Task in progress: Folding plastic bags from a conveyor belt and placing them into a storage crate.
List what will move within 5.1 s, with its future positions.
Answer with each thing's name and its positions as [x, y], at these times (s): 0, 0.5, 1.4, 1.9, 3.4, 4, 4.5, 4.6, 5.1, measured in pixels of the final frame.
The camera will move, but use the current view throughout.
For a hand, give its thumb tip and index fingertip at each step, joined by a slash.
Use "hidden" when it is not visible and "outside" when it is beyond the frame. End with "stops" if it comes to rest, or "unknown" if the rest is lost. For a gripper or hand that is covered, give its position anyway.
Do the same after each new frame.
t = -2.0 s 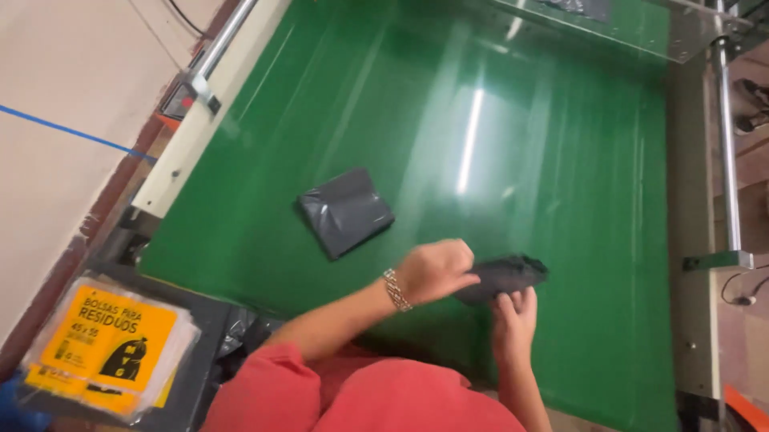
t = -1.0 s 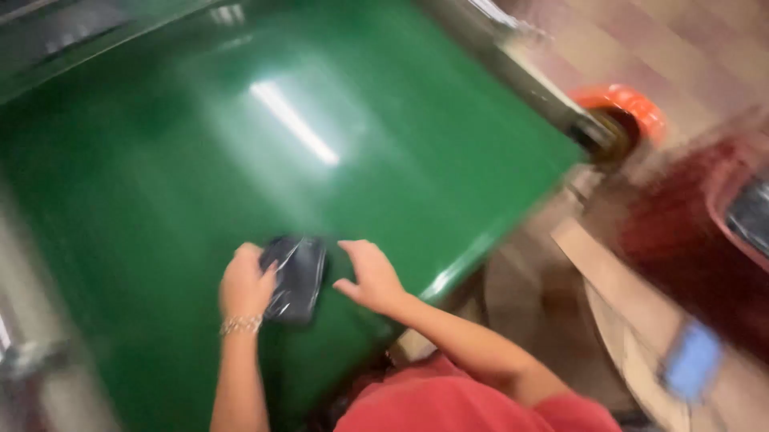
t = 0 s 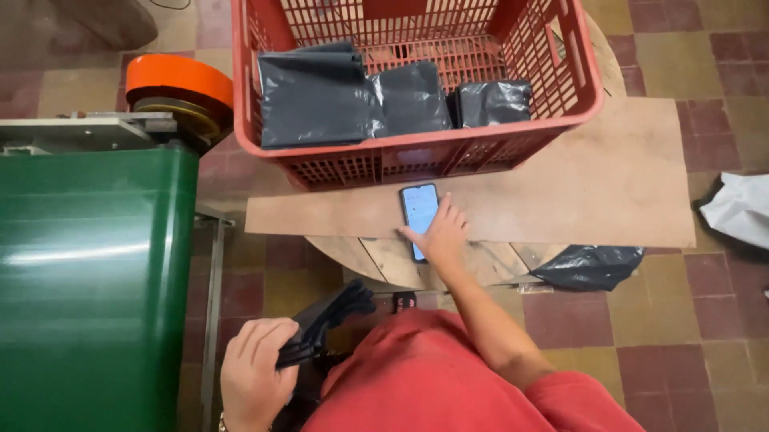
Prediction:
black plastic bag: [322, 324] [355, 300] [434, 126] [448, 60] [309, 97] stops
black plastic bag: [324, 331] [382, 284] [458, 102] [460, 50] hidden hidden hidden hidden hidden
left hand: [274, 345]/[292, 328] [319, 306]/[343, 289] [417, 131]/[414, 90] [406, 103]/[424, 55] [523, 79]/[540, 43] [371, 272]/[365, 244] [348, 288]/[344, 267] [345, 293]/[341, 271] [299, 347]/[289, 323]
right hand: [399, 228]/[451, 194] [404, 225]/[443, 189] [467, 124]/[469, 102] [467, 55]/[469, 43] [410, 236]/[448, 190] [404, 229]/[441, 191] [405, 227]/[441, 191] [407, 226]/[441, 191] [401, 236]/[433, 192]

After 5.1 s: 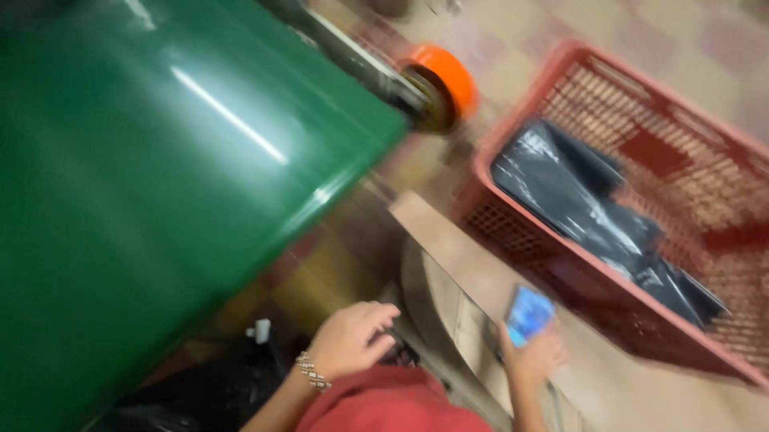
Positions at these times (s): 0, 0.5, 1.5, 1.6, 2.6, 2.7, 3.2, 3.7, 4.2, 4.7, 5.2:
black plastic bag: hidden outside outside outside outside outside [33, 256] [5, 252] [17, 254] outside outside
left hand: [388, 338]/[395, 315] [201, 346]/[197, 323] [107, 318]/[119, 318] [121, 319]/[108, 314] [66, 377]/[62, 359] [49, 390]/[48, 364] outside outside [28, 248]/[33, 242] outside outside
right hand: [496, 323]/[552, 316] [233, 323]/[228, 298] [114, 289]/[130, 271] [110, 288]/[128, 254] [114, 281]/[124, 293] [100, 281]/[115, 279] [94, 186]/[116, 181] [65, 181]/[54, 153] [52, 181]/[51, 171] [87, 235]/[73, 236] [103, 254]/[95, 248]

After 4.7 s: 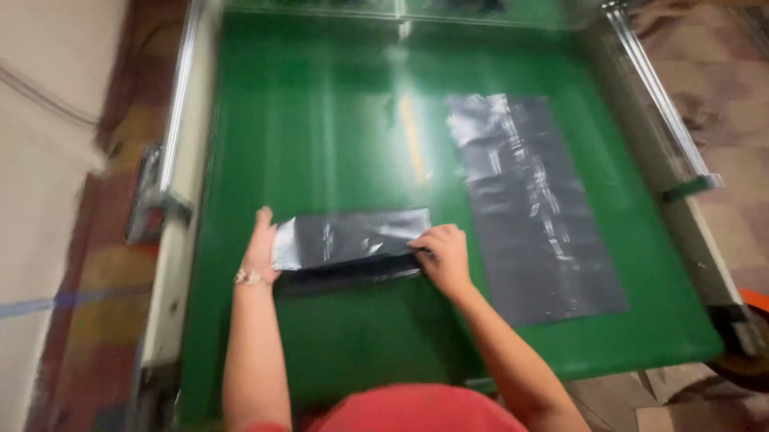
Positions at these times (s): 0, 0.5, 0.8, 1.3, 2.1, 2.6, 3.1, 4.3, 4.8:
black plastic bag: [351, 245] [352, 249] [353, 256] [352, 252] [384, 264] [370, 272] stops
black plastic bag: [532, 204] [532, 204] [532, 204] [532, 204] [532, 204] [515, 214] [518, 204] [492, 258] [495, 256]
left hand: [273, 210]/[299, 222] [294, 244]/[270, 224] [366, 257]/[355, 228] [318, 293]/[312, 275] [351, 252]/[336, 262] [500, 309]/[491, 277] [538, 335]/[530, 290] [458, 199]/[446, 197] [511, 238]/[500, 215]
right hand: [414, 250]/[412, 248] [411, 272]/[410, 263] [340, 265]/[347, 227] [372, 262]/[378, 224] [399, 286]/[406, 286] [590, 287]/[625, 289] [596, 285]/[607, 280] [546, 208]/[554, 210] [529, 207]/[540, 187]

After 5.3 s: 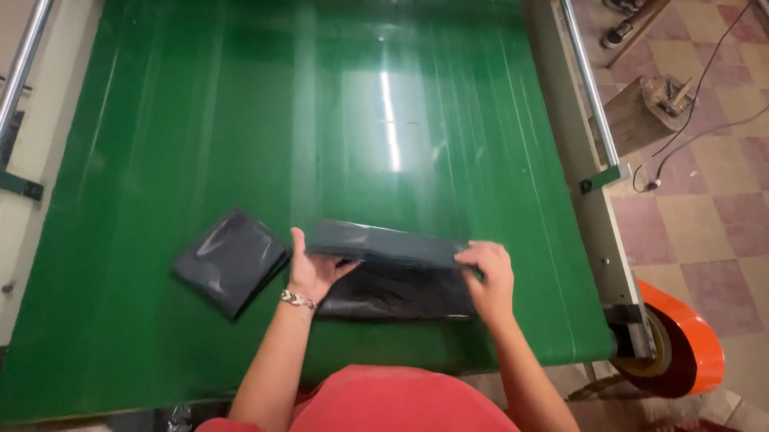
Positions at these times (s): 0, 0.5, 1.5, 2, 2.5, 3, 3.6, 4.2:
black plastic bag: [232, 263] [232, 263] [232, 263] [232, 263] [232, 263] [242, 260] [240, 321] outside
black plastic bag: [390, 266] [396, 288] [429, 321] [458, 300] [401, 309] [245, 253] [241, 316] outside
left hand: [295, 227]/[335, 230] [322, 269]/[301, 246] [421, 312]/[420, 320] [446, 270]/[435, 262] [372, 308]/[360, 302] [234, 229]/[214, 219] [245, 297]/[247, 282] outside
right hand: [465, 266]/[459, 261] [457, 319]/[451, 317] [420, 368]/[399, 352] [472, 318]/[456, 307] [406, 314]/[433, 277] [260, 267]/[279, 251] [248, 310]/[267, 264] outside

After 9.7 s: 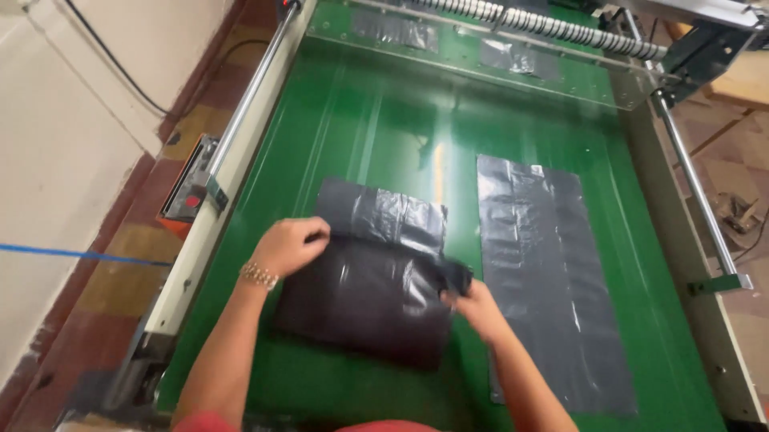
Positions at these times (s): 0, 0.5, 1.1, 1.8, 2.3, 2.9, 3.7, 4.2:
black plastic bag: [373, 282] [374, 249] [380, 247] [369, 276] [372, 284] [402, 306] stops
black plastic bag: [550, 278] [550, 278] [550, 278] [550, 278] [550, 278] [550, 278] [569, 295] [590, 290]
left hand: [323, 242]/[329, 236] [343, 187]/[337, 185] [355, 204]/[363, 217] [303, 228]/[313, 234] [314, 294]/[306, 298] [374, 265]/[358, 283] [517, 391]/[517, 359] [532, 400]/[528, 365]
right hand: [449, 299]/[445, 292] [438, 221]/[447, 214] [426, 218]/[435, 205] [413, 314]/[412, 322] [380, 335]/[375, 300] [408, 332]/[401, 328] [590, 378]/[631, 389] [642, 367]/[661, 347]

